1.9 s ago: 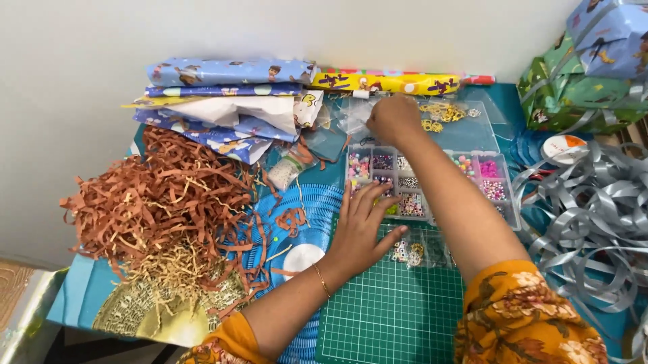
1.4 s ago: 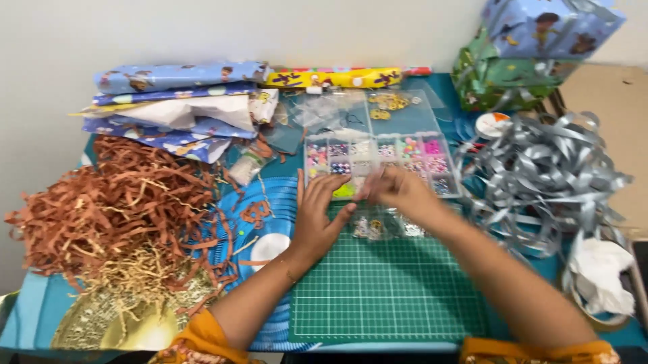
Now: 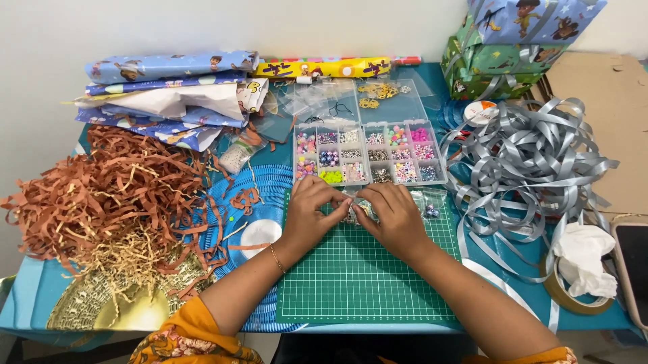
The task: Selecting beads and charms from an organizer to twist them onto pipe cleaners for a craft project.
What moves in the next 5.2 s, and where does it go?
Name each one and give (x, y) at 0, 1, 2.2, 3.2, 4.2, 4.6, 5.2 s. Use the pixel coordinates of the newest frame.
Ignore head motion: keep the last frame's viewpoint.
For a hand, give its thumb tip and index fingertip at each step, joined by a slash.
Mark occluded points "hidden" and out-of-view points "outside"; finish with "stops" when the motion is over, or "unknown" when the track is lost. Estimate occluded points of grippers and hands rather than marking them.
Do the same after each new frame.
small clear zip bag for white beads: (351, 205) (354, 203) (350, 196) (335, 182) (327, 176) stops
left hand: (351, 202)/(346, 201) (350, 205)/(345, 208) (353, 204)/(349, 183) (345, 190)/(338, 168) (340, 186)/(331, 167) (336, 180)/(325, 163) (336, 180)/(324, 161)
right hand: (356, 204)/(356, 194) (362, 201)/(366, 207) (370, 197)/(361, 191) (431, 149)/(427, 147) (356, 141)/(353, 142) (341, 151)/(337, 149) (336, 155)/(325, 149)

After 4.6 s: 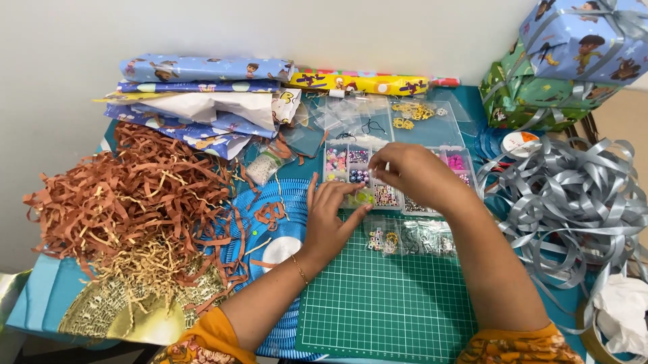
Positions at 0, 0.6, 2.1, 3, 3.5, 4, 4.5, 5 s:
small clear zip bag for white beads: (359, 197) (359, 197) (360, 193) (346, 191) (353, 190) stops
left hand: (372, 205)/(362, 186) (372, 204)/(360, 183) (368, 202)/(357, 182) (361, 198)/(345, 177) (363, 199)/(353, 180) (364, 199)/(353, 180) (363, 198)/(346, 179) (364, 198)/(353, 181)
right hand: (380, 176)/(375, 172) (376, 180)/(363, 172) (377, 158)/(378, 160) (355, 187)/(343, 173) (382, 161)/(378, 160) (379, 163)/(376, 161) (357, 185)/(349, 181) (394, 151)/(394, 150)

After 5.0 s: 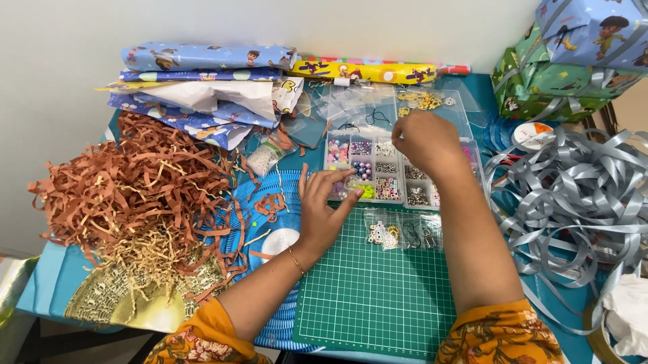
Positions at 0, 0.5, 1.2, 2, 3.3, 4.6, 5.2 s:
small clear zip bag for white beads: (352, 183) (353, 184) (351, 185) (354, 190) (357, 224) hidden hidden
left hand: (364, 191)/(354, 173) (365, 193)/(353, 170) (365, 194)/(345, 165) (351, 184)/(349, 186) (327, 182)/(334, 170) (399, 240)/(400, 232) (397, 247)/(399, 247)
right hand: (398, 142)/(398, 142) (392, 141)/(394, 146) (354, 180)/(357, 177) (361, 186)/(361, 186) (396, 184)/(394, 167) (397, 245)/(391, 240) (413, 237)/(398, 235)

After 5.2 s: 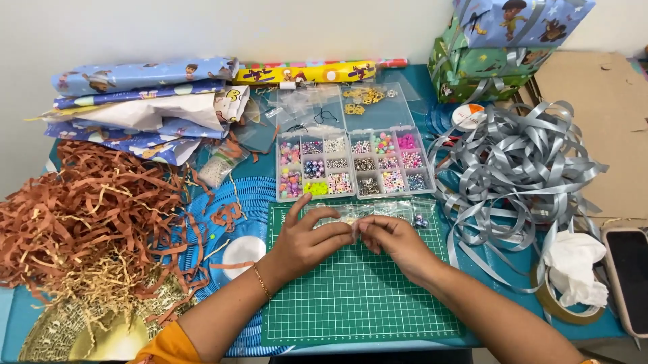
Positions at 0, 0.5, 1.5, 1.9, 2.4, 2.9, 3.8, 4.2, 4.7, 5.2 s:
small clear zip bag for pink beads: (355, 229) (356, 234) (350, 232) (348, 233) (347, 241) (356, 236) (351, 231) (353, 229) (255, 166) (288, 178)
left hand: (349, 239)/(351, 238) (356, 247)/(345, 238) (350, 235)/(344, 236) (347, 237)/(341, 237) (349, 238)/(334, 244) (357, 248)/(358, 225) (350, 240)/(353, 222) (352, 240)/(352, 229) (266, 168)/(252, 155) (301, 182)/(286, 163)
right hand: (365, 227)/(352, 228) (358, 231)/(356, 231) (354, 236)/(348, 226) (349, 245)/(344, 232) (350, 237)/(358, 245) (354, 240)/(361, 245) (344, 249)/(345, 241) (344, 248)/(349, 239) (372, 224)/(368, 197) (393, 202)/(416, 164)

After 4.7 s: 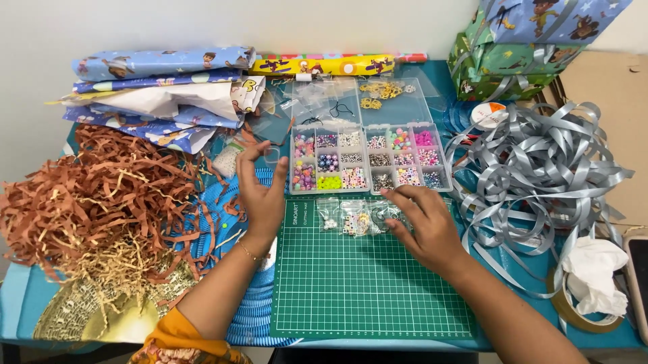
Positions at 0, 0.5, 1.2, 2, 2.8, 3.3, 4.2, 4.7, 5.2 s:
small clear zip bag for pink beads: (271, 157) (304, 169) (284, 157) (302, 165) (327, 185) (333, 192) (317, 183) stops
left hand: (282, 158)/(269, 145) (317, 174)/(302, 154) (297, 161)/(283, 147) (311, 170)/(298, 154) (338, 195)/(331, 171) (344, 205)/(336, 181) (330, 189)/(319, 170) (329, 188)/(319, 168) (329, 189)/(317, 164)
right hand: (387, 220)/(384, 192) (411, 198)/(437, 159) (367, 229)/(360, 214) (424, 185)/(444, 147) (417, 204)/(440, 149) (421, 140)/(418, 138) (429, 140)/(426, 140) (325, 171)/(320, 160) (340, 162)/(321, 150)

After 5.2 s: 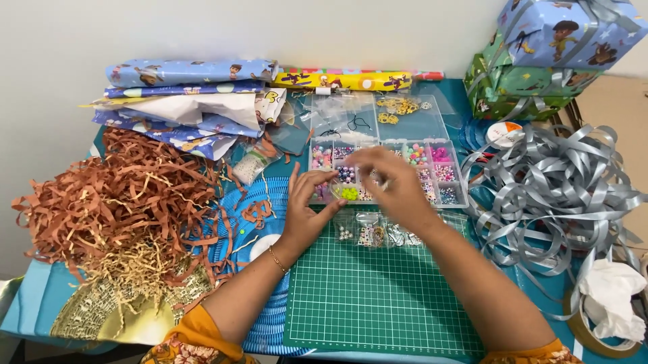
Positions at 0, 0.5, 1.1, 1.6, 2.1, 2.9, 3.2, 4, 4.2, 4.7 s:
right hand: (361, 174)/(343, 162) (440, 154)/(440, 157) (444, 156)/(443, 159) (358, 185)/(352, 180) (346, 190)/(336, 179) (449, 163)/(432, 158) (457, 158)/(440, 153) (435, 158)/(433, 157) (428, 154)/(426, 151) (409, 166)/(410, 166)

